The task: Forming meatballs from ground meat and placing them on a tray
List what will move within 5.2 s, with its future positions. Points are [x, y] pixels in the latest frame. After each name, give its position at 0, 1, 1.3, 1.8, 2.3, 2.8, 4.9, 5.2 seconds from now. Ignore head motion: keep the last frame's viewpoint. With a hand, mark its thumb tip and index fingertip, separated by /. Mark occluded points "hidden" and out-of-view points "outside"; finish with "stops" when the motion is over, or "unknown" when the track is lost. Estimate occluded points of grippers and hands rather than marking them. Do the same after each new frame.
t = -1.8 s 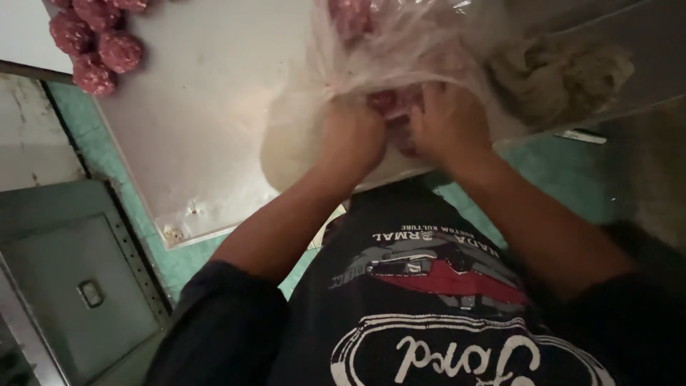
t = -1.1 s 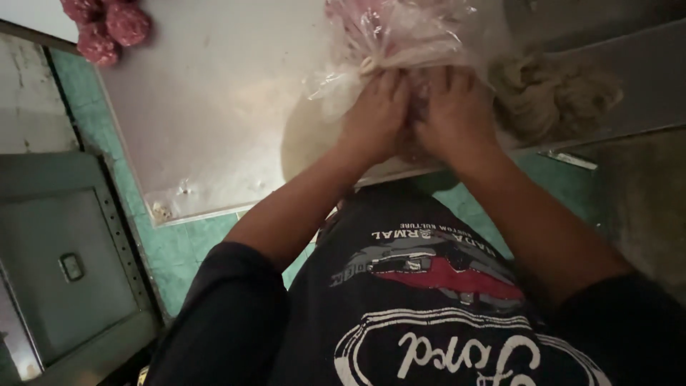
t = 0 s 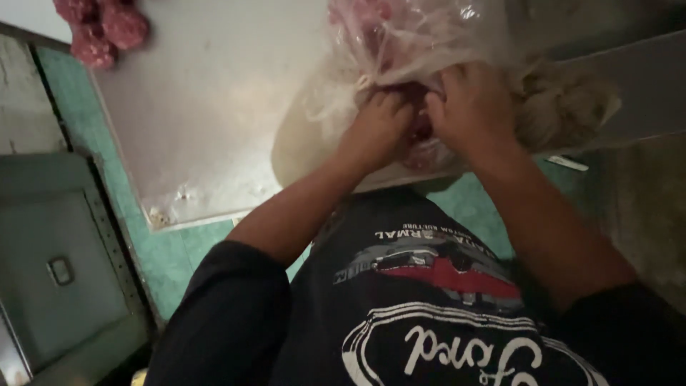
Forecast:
clear plastic bag of ground meat: [413, 59] [352, 47] stops
ground meat ball: hidden [402, 87] [414, 109] [417, 98] [451, 92] [408, 88] [390, 104] [407, 92]
left hand: [414, 128]/[411, 113] [418, 108]/[412, 87] [430, 120]/[417, 65] [418, 69]/[417, 68] [382, 85]/[386, 69] [408, 73]/[411, 35] [376, 72]/[408, 53] [405, 103]/[419, 55]
right hand: [431, 95]/[446, 75] [463, 60]/[407, 65] [428, 71]/[421, 101] [438, 71]/[407, 69] [488, 59]/[454, 51] [446, 47]/[405, 31] [447, 52]/[382, 46] [454, 42]/[412, 35]

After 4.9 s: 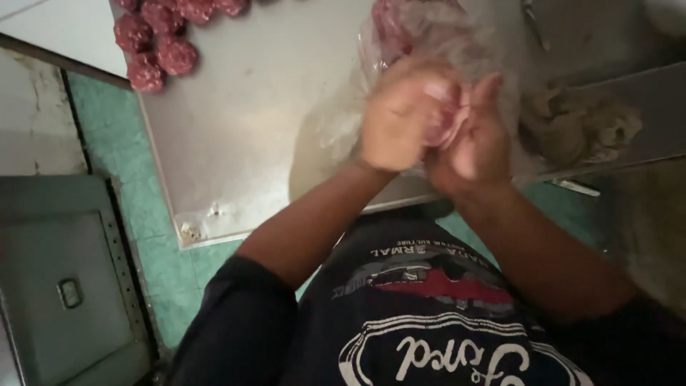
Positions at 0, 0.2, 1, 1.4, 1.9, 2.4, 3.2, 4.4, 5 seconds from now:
clear plastic bag of ground meat: [429, 45] [429, 45] [429, 45] [429, 45] [429, 45] [429, 75] [453, 66] [438, 76] [442, 58]
ground meat ball: [445, 116] [456, 107] [420, 102] [359, 100] [221, 57] [205, 38] stops
left hand: [435, 87]/[459, 71] [458, 115]/[469, 74] [409, 119]/[429, 81] [308, 99]/[326, 57] [245, 64]/[214, 38] [309, 101]/[317, 104] [446, 115]/[454, 86] [409, 147]/[418, 112] [423, 108]/[422, 77]
right hand: [497, 71]/[430, 67] [494, 64]/[454, 58] [454, 41]/[383, 41] [387, 58]/[342, 62] [361, 112]/[344, 97] [482, 103]/[446, 108] [497, 87]/[450, 80] [431, 132]/[430, 125] [460, 58]/[416, 81]

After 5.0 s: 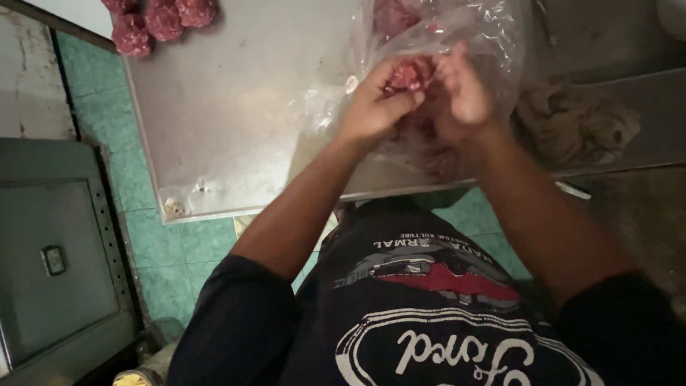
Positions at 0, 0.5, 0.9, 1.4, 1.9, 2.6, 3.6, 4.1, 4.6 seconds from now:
ground meat ball: [407, 77] [428, 93] [447, 106] [458, 97] [492, 88] [476, 98] [335, 92] [275, 89] [260, 52]
left hand: [418, 98]/[420, 65] [464, 100]/[470, 93] [448, 104]/[443, 77] [452, 103]/[460, 80] [414, 112]/[425, 106] [477, 115]/[490, 74] [339, 108]/[335, 51] [204, 90]/[217, 58] unknown
right hand: [460, 47]/[414, 69] [477, 61]/[437, 72] [460, 74]/[444, 68] [464, 85]/[463, 56] [516, 73]/[502, 45] [509, 48]/[458, 62] [324, 40]/[270, 52] [265, 55]/[219, 47] [391, 102]/[390, 71]

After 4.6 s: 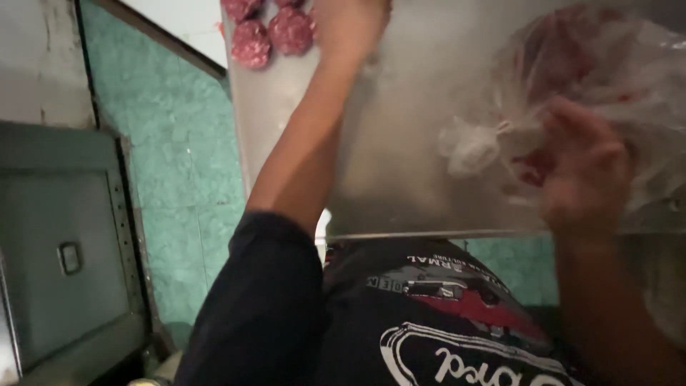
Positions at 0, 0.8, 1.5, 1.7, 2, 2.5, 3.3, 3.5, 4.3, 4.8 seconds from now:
clear plastic bag of ground meat: [590, 96] [583, 111] [600, 106] [601, 101] [633, 97] [625, 80] stops
ground meat ball: [406, 74] [376, 10] stops
ground meat ball: hidden hidden hidden hidden [591, 140] [671, 164] outside outside [605, 157] [442, 51]
right hand: [605, 154]/[574, 113] [576, 193]/[593, 205] [616, 169]/[617, 166] [595, 141]/[586, 126] [660, 108]/[594, 103] outside/[650, 128] outside outside [616, 96]/[599, 108] [632, 141]/[596, 93]

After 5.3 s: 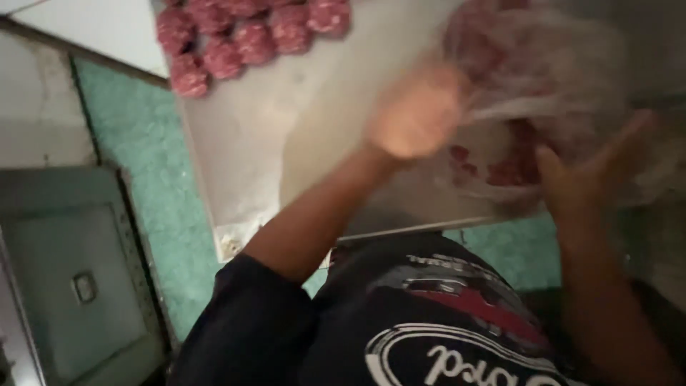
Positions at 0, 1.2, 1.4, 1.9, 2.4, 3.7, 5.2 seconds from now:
clear plastic bag of ground meat: [536, 96] [511, 89] [514, 88] [508, 83] [513, 87] [507, 104] [507, 104]
ground meat ball: hidden hidden hidden [511, 142] [521, 137] [545, 148] hidden
left hand: [430, 84]/[435, 74] [518, 167]/[527, 127] [490, 180]/[509, 148] [499, 144]/[499, 127] [502, 131]/[500, 130] [559, 146]/[567, 117] [412, 195]/[427, 156]
right hand: [540, 143]/[640, 116] [577, 130]/[593, 96] [549, 137]/[541, 115] [522, 124]/[509, 102] [528, 112]/[518, 104] [596, 99]/[561, 102] [435, 123]/[430, 127]

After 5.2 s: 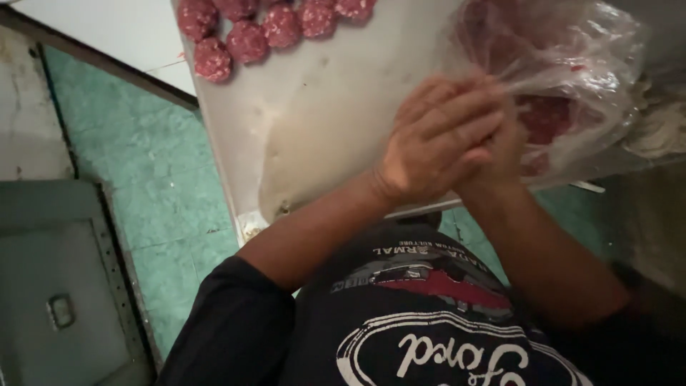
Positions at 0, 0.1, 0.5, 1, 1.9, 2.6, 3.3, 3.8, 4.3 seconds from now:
clear plastic bag of ground meat: [552, 80] [552, 80] [552, 80] [552, 76] [553, 103] [529, 104] [534, 84] [553, 93] [553, 93]
ground meat ball: hidden [458, 122] [416, 24] outside stops
lump of ground meat: hidden hidden hidden [562, 112] [536, 153] [536, 141] [536, 130] [527, 133] [597, 130]
left hand: [487, 149]/[496, 115] [444, 144]/[461, 88] [427, 33]/[424, 10] [530, 140]/[534, 134] [517, 175]/[502, 169] [492, 148]/[494, 140] [522, 148]/[532, 142] [550, 113]/[545, 116] [614, 174]/[623, 143]
right hand: [474, 106]/[468, 111] [503, 87]/[455, 93] [550, 131]/[509, 101] [505, 175]/[506, 153] [539, 182]/[541, 188] [503, 201]/[517, 195] [548, 172]/[563, 136] [578, 154]/[543, 130] [593, 123]/[573, 115]

